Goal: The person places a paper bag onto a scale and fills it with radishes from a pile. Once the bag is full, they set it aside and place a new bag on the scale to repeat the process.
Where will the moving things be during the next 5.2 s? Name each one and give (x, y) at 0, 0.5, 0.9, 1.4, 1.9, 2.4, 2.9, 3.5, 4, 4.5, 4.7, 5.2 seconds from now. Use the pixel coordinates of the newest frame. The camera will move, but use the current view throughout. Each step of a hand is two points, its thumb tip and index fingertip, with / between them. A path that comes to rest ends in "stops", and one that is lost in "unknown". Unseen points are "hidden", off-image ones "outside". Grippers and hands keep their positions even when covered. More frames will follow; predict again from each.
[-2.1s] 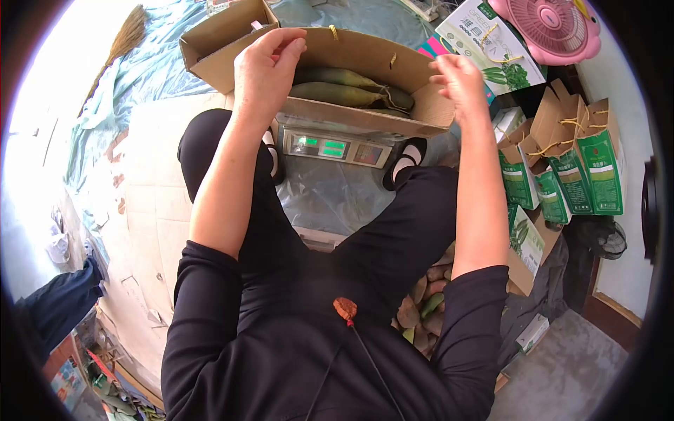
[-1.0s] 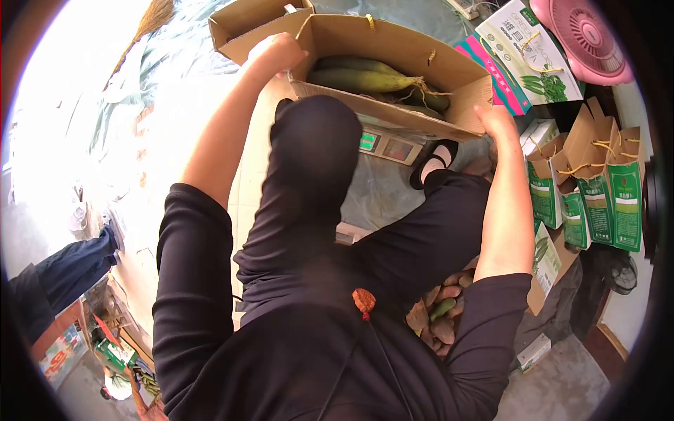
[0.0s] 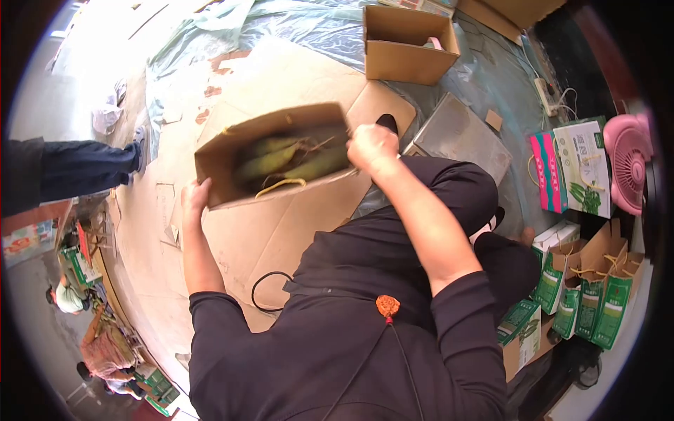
green and white paper bag with yellow handles: (274, 156) (259, 210) (285, 206) (249, 207) (231, 225) hidden hidden hidden hidden hidden (263, 283) (263, 283)
green and white paper bag with yellow handles: (521, 335) (521, 335) (521, 335) (521, 335) (521, 335) (521, 335) (521, 335) (518, 345) (515, 345) (570, 376) (615, 342) (556, 162)
left hand: (209, 180)/(203, 181) (192, 199)/(181, 193) (334, 164)/(327, 146) (309, 210)/(300, 199) (275, 249)/(279, 231) (314, 178)/(317, 168) (530, 144)/(536, 136) (504, 173)/(512, 171) (503, 176)/(510, 174) (514, 178)/(521, 171) (517, 177)/(525, 171) (528, 195)/(536, 195)
right hand: (358, 144)/(360, 144) (423, 115)/(423, 115) (522, 192)/(519, 193) (519, 203)/(519, 201) (515, 202)/(515, 197) (553, 209)/(552, 204) (534, 344)/(535, 347) (510, 349)/(505, 349) (516, 358)/(516, 353) (548, 389)/(548, 384) (575, 367)/(577, 363) (557, 237)/(558, 236)

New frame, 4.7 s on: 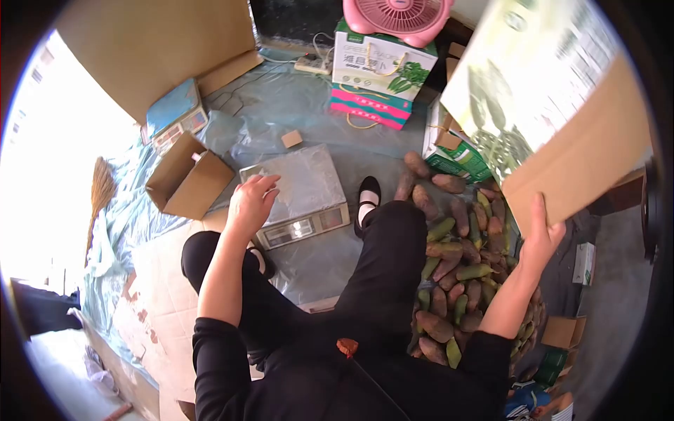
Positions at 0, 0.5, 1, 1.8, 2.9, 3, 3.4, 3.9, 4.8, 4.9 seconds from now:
green and white paper bag with yellow handles: (548, 111) (300, 130) (288, 170) (301, 177) (290, 172) (289, 172) (286, 173) (284, 174) (295, 172) (298, 173)
green radish: (424, 299) (424, 299) (424, 299) (424, 299) (422, 301) (424, 303) (447, 243) (354, 142) hidden hidden
left hand: (274, 193)/(277, 179) (278, 201)/(283, 192) (280, 208)/(279, 182) (277, 209)/(279, 185) (266, 203)/(269, 200) (266, 203)/(268, 200) (262, 203)/(268, 199) (264, 205)/(268, 200) (267, 202)/(271, 194) (269, 202)/(272, 192)
right hand: (540, 196)/(539, 188) (361, 168)/(365, 164) (339, 177)/(336, 165) (433, 303)/(435, 300) (420, 308)/(424, 296) (423, 309)/(427, 297) (455, 250)/(467, 237) (372, 141)/(380, 120) (439, 183)/(442, 177) (447, 218)/(450, 215)

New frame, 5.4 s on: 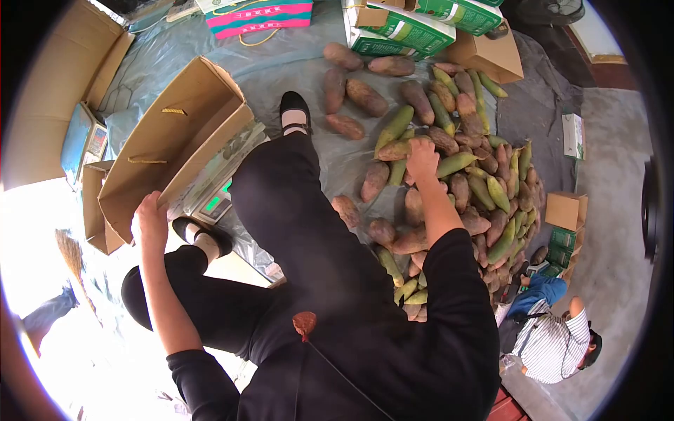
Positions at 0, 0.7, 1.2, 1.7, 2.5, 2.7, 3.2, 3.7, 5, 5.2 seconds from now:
green and white paper bag with yellow handles: (179, 147) (183, 146) (191, 148) (187, 145) (170, 145) (167, 148) (159, 165) (168, 157) (173, 142) (170, 145)
long green radish: (395, 127) (395, 127) (395, 127) (396, 127) (392, 130) (383, 123) (208, 89) (202, 139) stops
green radish with a curved root: (397, 172) (397, 172) (397, 172) (397, 172) (397, 172) hidden hidden hidden (396, 148) (391, 148)
brown muddy radish: (400, 151) (390, 154) (343, 163) (349, 158) stops
right hand: (411, 156)/(413, 145) (393, 158)/(390, 143) (346, 160)/(358, 151) (377, 139)/(383, 145) (387, 136)/(386, 142) (381, 143)/(378, 140) (224, 113)/(215, 92) (165, 141)/(163, 120) (385, 151)/(402, 140) (382, 155)/(395, 142)

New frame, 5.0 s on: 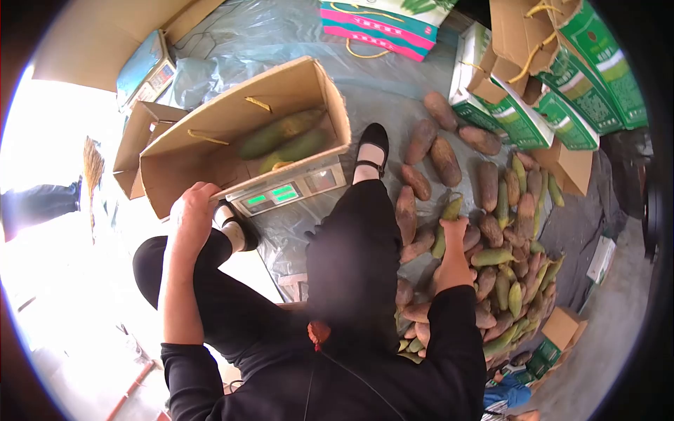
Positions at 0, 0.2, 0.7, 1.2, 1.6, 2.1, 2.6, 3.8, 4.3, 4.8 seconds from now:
green and white paper bag with yellow handles: (247, 139) (243, 140) (234, 146) (211, 160) (243, 160) (251, 159) (252, 156) (230, 150) (234, 150) (245, 151)
green radish with a curved root: (449, 219) (445, 218) (477, 190) (290, 101) (261, 123) (240, 141) stops
green radish: (468, 296) (468, 296) (468, 296) (468, 296) (468, 296) (468, 296) (468, 295) (491, 262) (395, 89) (291, 124)
left hand: (213, 200)/(218, 196) (211, 201)/(216, 195) (209, 207)/(215, 200) (205, 213)/(216, 196) (216, 210)/(218, 197) (218, 203)/(225, 178) (218, 201)/(223, 176) (211, 208)/(212, 201) (206, 207)/(209, 202) (211, 209)/(211, 193)
right hand: (440, 220)/(458, 216) (436, 224)/(453, 216) (470, 193)/(491, 180) (224, 116)/(244, 88) (193, 162)/(206, 147) (529, 231)/(530, 221) (479, 290)/(484, 284) (502, 274)/(516, 266) (444, 160)/(480, 95) (428, 187)/(440, 174)

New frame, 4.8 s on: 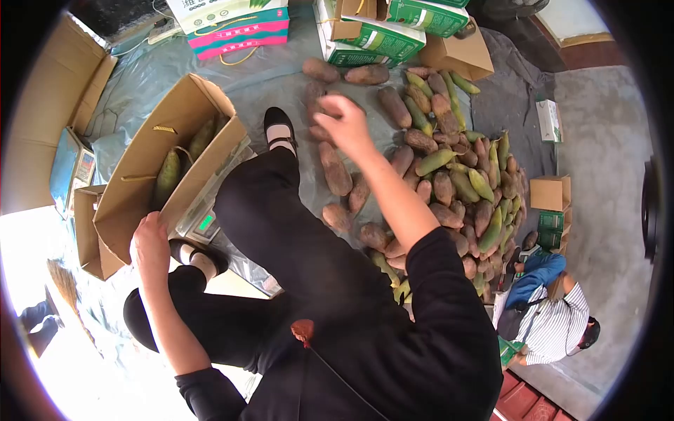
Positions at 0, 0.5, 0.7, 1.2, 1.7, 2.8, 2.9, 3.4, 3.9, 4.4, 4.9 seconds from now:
green and white paper bag with yellow handles: (168, 168) (171, 163) (170, 160) (168, 163) (162, 171) (178, 173) (177, 172) (168, 172) (166, 193) (159, 192) (159, 194)
plump green radish: (435, 161) (437, 157) (439, 155) (434, 158) (380, 119) (168, 168) stops
tapered green radish: (442, 255) (442, 255) (442, 255) (442, 255) (442, 255) (442, 255) (442, 255) (437, 244) (438, 246) (418, 148) (129, 159)
left hand: (162, 228)/(157, 216) (161, 225)/(154, 206) (161, 223)/(154, 203) (165, 218)/(158, 206) (164, 224)/(158, 212) (163, 230)/(157, 211) (163, 229)/(158, 210) (160, 231)/(152, 212) (157, 234)/(151, 216) (151, 235)/(154, 220) (149, 238)/(154, 222)
right hand: (318, 117)/(323, 103) (422, 165)/(436, 159) (425, 158)/(445, 157) (421, 158)/(433, 166) (391, 144)/(385, 126) (429, 169)/(425, 162) (439, 204)/(438, 200) (436, 260)/(450, 248) (434, 261)/(449, 251) (412, 174)/(423, 150) (159, 166)/(139, 134)

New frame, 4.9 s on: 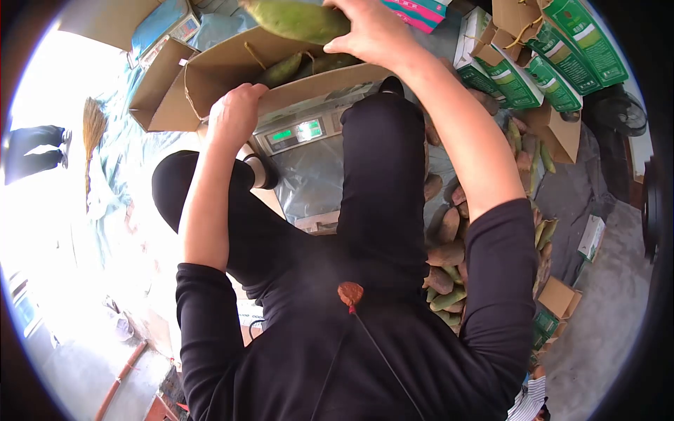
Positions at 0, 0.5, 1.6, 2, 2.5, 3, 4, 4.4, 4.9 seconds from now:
green and white paper bag with yellow handles: (290, 72) (294, 77) (311, 67) (305, 64) (298, 77) (294, 78) (281, 65) (276, 67) (267, 61)
tapered green radish: (298, 19) (306, 74) stops
long pale green radish: hidden hidden hidden hidden hidden (448, 337) (508, 163) (341, 33) (281, 45)
left hand: (250, 102)/(264, 93) (260, 102)/(267, 91) (262, 98)/(266, 83) (259, 99)/(260, 81) (263, 102)/(264, 85) (260, 103)/(262, 88) (239, 109)/(251, 100) (243, 109)/(249, 100) (230, 113)/(232, 111)
right hand: (330, 43)/(331, 6) (448, 99)/(452, 80) (451, 292)/(452, 294) (439, 297)/(439, 304) (443, 296)/(441, 303) (454, 310)/(446, 309) (508, 205)/(504, 194) (400, 35)/(389, 32) (299, 38)/(309, 32)

